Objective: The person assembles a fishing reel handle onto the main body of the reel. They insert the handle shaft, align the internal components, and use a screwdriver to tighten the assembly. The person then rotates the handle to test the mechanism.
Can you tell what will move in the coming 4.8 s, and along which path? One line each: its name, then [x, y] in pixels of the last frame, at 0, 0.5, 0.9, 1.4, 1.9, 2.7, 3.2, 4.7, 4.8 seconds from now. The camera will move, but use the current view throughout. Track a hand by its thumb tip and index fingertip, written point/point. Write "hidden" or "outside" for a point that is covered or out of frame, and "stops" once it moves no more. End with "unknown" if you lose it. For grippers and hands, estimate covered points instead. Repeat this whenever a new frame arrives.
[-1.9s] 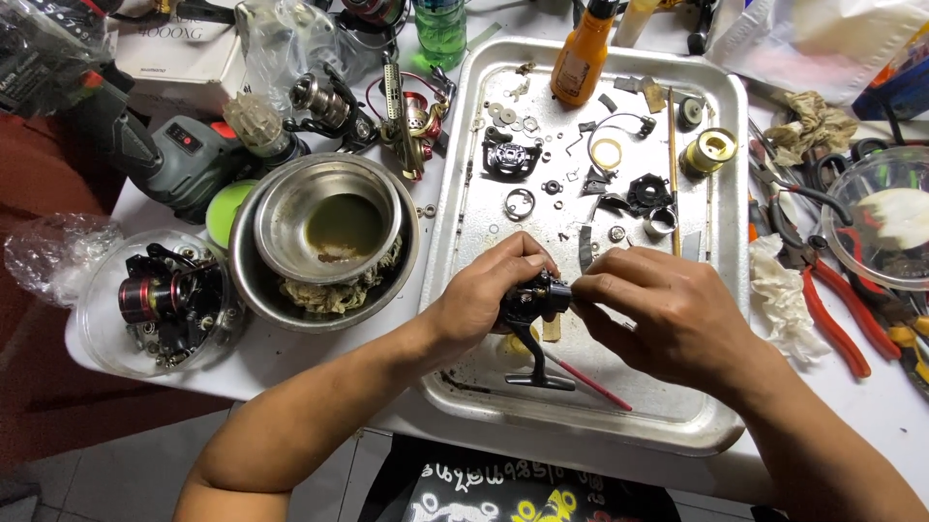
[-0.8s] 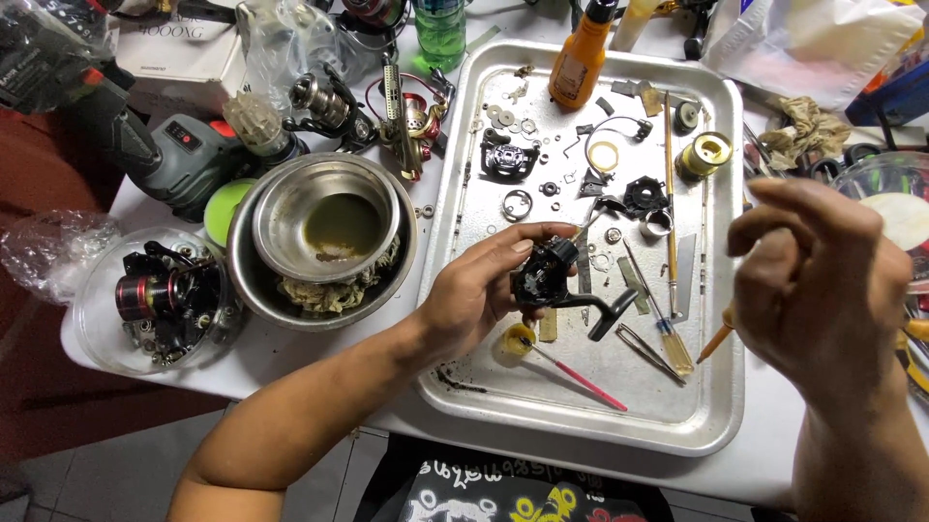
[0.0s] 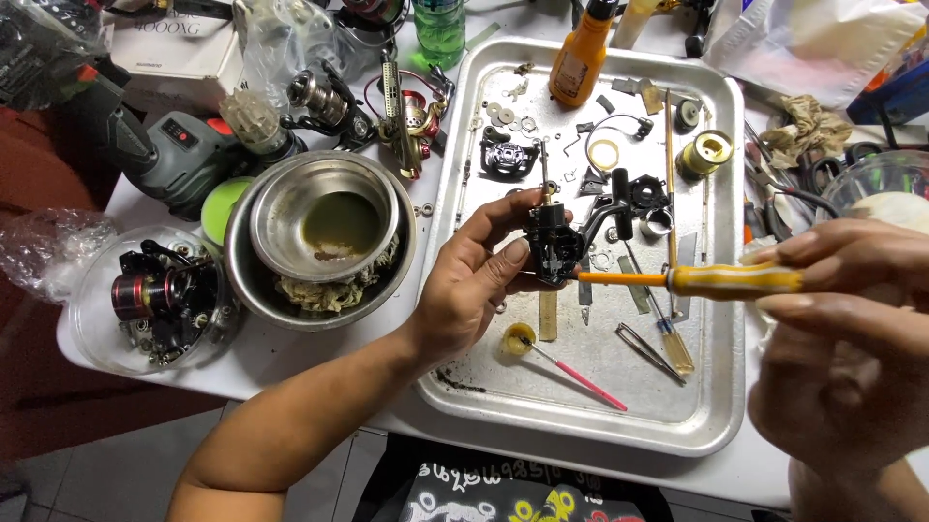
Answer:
black fishing reel body: [552, 246] [554, 247] [556, 248] [557, 248] [558, 248] [557, 248] [551, 242] [540, 317] [537, 317]
left hand: [521, 249]/[540, 199] [527, 254]/[540, 201] [529, 254]/[542, 202] [531, 254]/[543, 202] [531, 255]/[544, 202] [534, 253]/[546, 204] [529, 248]/[542, 197] [546, 285]/[563, 282] [548, 285]/[561, 283]
right hand: [813, 290]/[803, 307] [805, 287]/[792, 302] [804, 291]/[792, 303] [799, 293]/[787, 308] [796, 294]/[791, 304] [758, 294]/[798, 262] [750, 301]/[809, 231] [601, 317]/[597, 303] [593, 315]/[590, 300]

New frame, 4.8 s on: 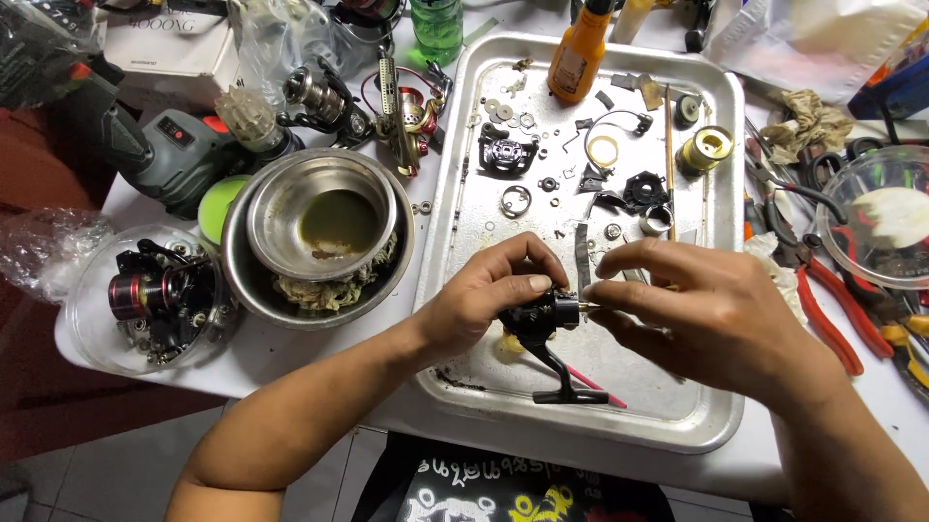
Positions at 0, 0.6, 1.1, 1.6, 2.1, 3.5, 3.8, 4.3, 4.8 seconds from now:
black fishing reel body: [537, 315] [544, 324] [541, 324] [561, 285] [562, 263] [562, 261] [563, 260] [564, 261] [563, 294]
yellow and white screwdriver: hidden hidden [768, 281] [835, 276] [742, 294] [719, 301] [706, 307] [700, 305] [835, 282]
left hand: [548, 282]/[562, 281] [554, 294]/[562, 293] [551, 289]/[564, 289] [542, 270]/[572, 226] [532, 266]/[556, 211] [532, 266]/[555, 210] [538, 263]/[556, 214] [539, 262]/[558, 215] [548, 291]/[584, 252]
right hand: [594, 313]/[590, 298] [591, 316]/[586, 306] [595, 324]/[587, 309] [805, 235]/[816, 187] [837, 271]/[815, 255] [788, 297]/[796, 268] [770, 327]/[756, 252] [718, 329]/[752, 248] [811, 272]/[844, 235]

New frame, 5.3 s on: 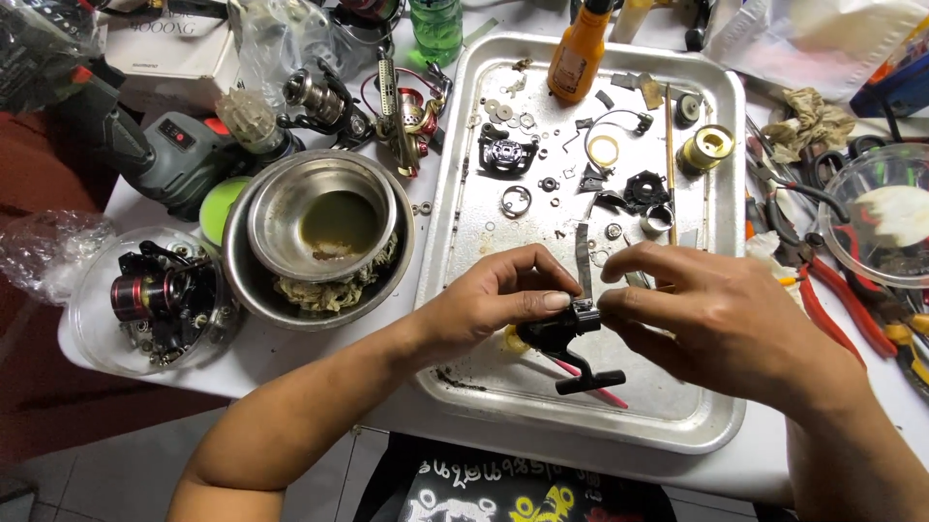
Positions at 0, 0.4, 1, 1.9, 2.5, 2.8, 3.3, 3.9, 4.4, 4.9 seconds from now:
black fishing reel body: [556, 325] [552, 325] [544, 324] [533, 310] [530, 308] [529, 308] [539, 322] stops
yellow and white screwdriver: [785, 281] [775, 281] [750, 282] hidden hidden hidden hidden hidden hidden [740, 292]
left hand: [562, 302]/[575, 293] [563, 299]/[573, 298] [558, 294]/[565, 299] [550, 270]/[567, 296] [544, 271]/[559, 297] [543, 268]/[558, 291] [557, 284]/[559, 303] [556, 281]/[563, 302] stops
right hand: [611, 313]/[608, 310] [603, 322]/[603, 316] [596, 329]/[593, 323] [596, 312]/[602, 313] [602, 318]/[615, 318] [581, 328]/[581, 295] [591, 320]/[590, 323] [585, 327]/[593, 325] [581, 324]/[590, 313] [582, 327]/[584, 324]

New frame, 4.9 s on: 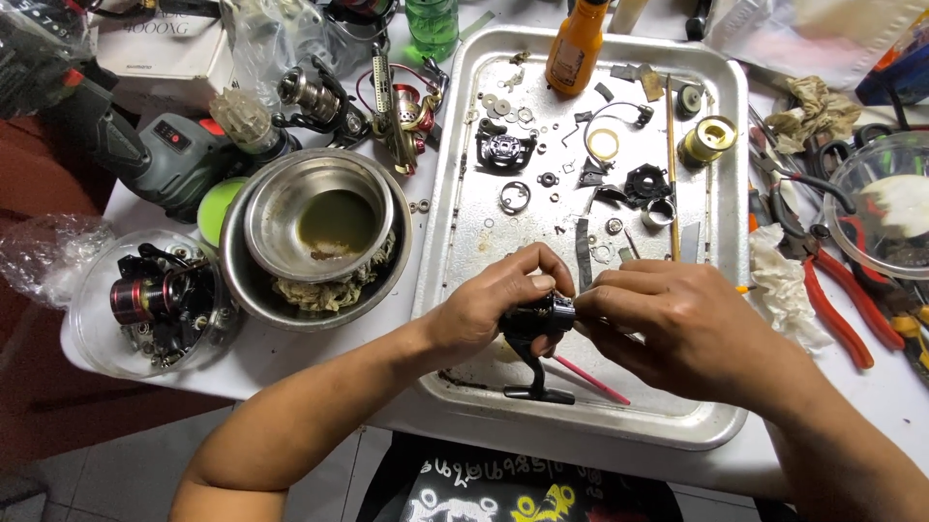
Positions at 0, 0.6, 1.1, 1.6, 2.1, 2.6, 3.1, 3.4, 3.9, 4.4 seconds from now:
black fishing reel body: [536, 318] [543, 336] [537, 322] [533, 319] [538, 339] [534, 323] [536, 328] [533, 331] [532, 322] [536, 341]
yellow and white screwdriver: [742, 289] hidden hidden hidden hidden hidden hidden hidden hidden [618, 317]
left hand: [553, 279]/[565, 295] [559, 312]/[569, 306] [553, 288]/[571, 288] [549, 283]/[562, 280] [555, 306]/[575, 295] [552, 285]/[570, 287] [553, 292]/[572, 286] [551, 295]/[574, 286] [552, 286]/[572, 283] [554, 314]/[578, 287]
right hand: [581, 325]/[583, 322] [591, 343]/[595, 340] [583, 331]/[586, 322] [580, 327]/[584, 315] [578, 343]/[607, 363] [580, 331]/[576, 329] [581, 337]/[576, 331] [577, 342]/[580, 336] [577, 334]/[572, 326] [582, 344]/[581, 346]

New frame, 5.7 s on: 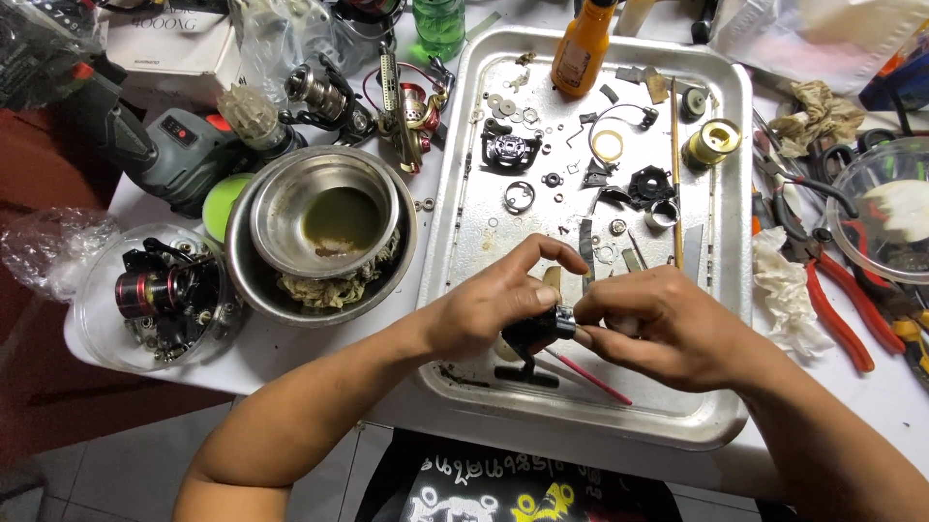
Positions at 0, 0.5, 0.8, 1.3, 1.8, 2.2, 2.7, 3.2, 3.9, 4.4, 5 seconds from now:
black fishing reel body: [536, 329] [529, 316] [533, 322] [538, 331] [553, 259] [562, 250] [563, 253] [565, 259] [565, 275] [563, 288] [564, 292]
yellow and white screwdriver: hidden [733, 278] [747, 276] [770, 272] [795, 268] [748, 264] [734, 280] [725, 302] [807, 297] [757, 298] [752, 304]
left hand: [549, 298]/[583, 275] [543, 275]/[580, 268] [551, 287]/[581, 272] [557, 293]/[586, 279] [528, 246]/[571, 201] [535, 270]/[558, 202] [539, 279]/[563, 208] [544, 283]/[571, 214] [526, 280]/[570, 206] [524, 281]/[575, 209] [526, 282]/[576, 210]
right hand: [581, 327]/[582, 342] [578, 314]/[575, 311] [578, 332]/[581, 326] [584, 341]/[579, 332] [855, 214]/[838, 170] [858, 259]/[838, 220] [819, 278]/[789, 245] [759, 326]/[779, 254] [925, 288]/[898, 257] [885, 304]/[841, 254] [863, 302]/[824, 257]

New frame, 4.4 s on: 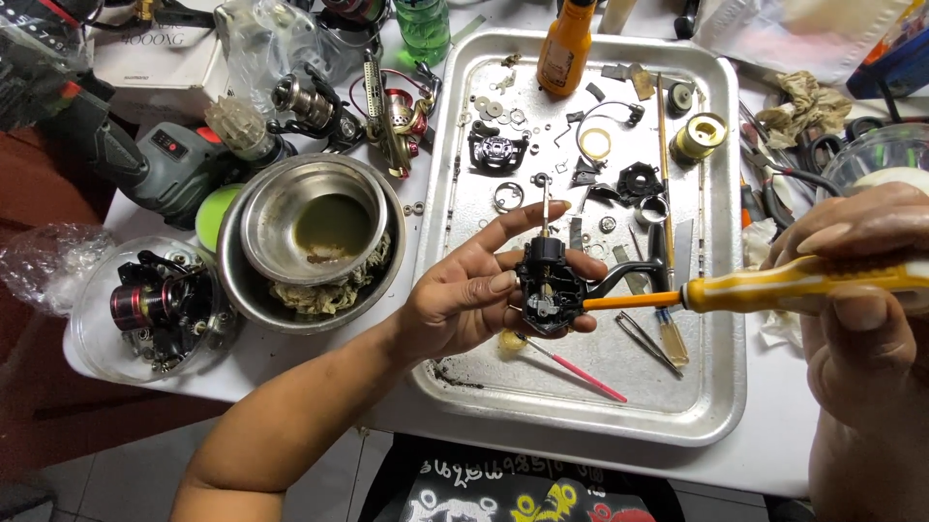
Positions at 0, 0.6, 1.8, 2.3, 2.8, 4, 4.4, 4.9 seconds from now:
yellow and white screwdriver: [740, 291] [736, 297] [740, 302] [742, 309] [734, 310] [720, 297] [715, 298] [713, 302]
left hand: [508, 281]/[560, 208] [510, 282]/[561, 209] [516, 288]/[568, 215] [523, 291]/[572, 215] [525, 296]/[580, 230] [531, 277]/[563, 209] [529, 274]/[561, 209] [529, 277]/[569, 223]
right hand: [864, 293]/[822, 245] [844, 292]/[807, 248] [859, 300]/[810, 250] [853, 312]/[819, 261] [831, 316]/[812, 257] [837, 319]/[804, 236] [803, 322]/[787, 260] [774, 332]/[786, 260]

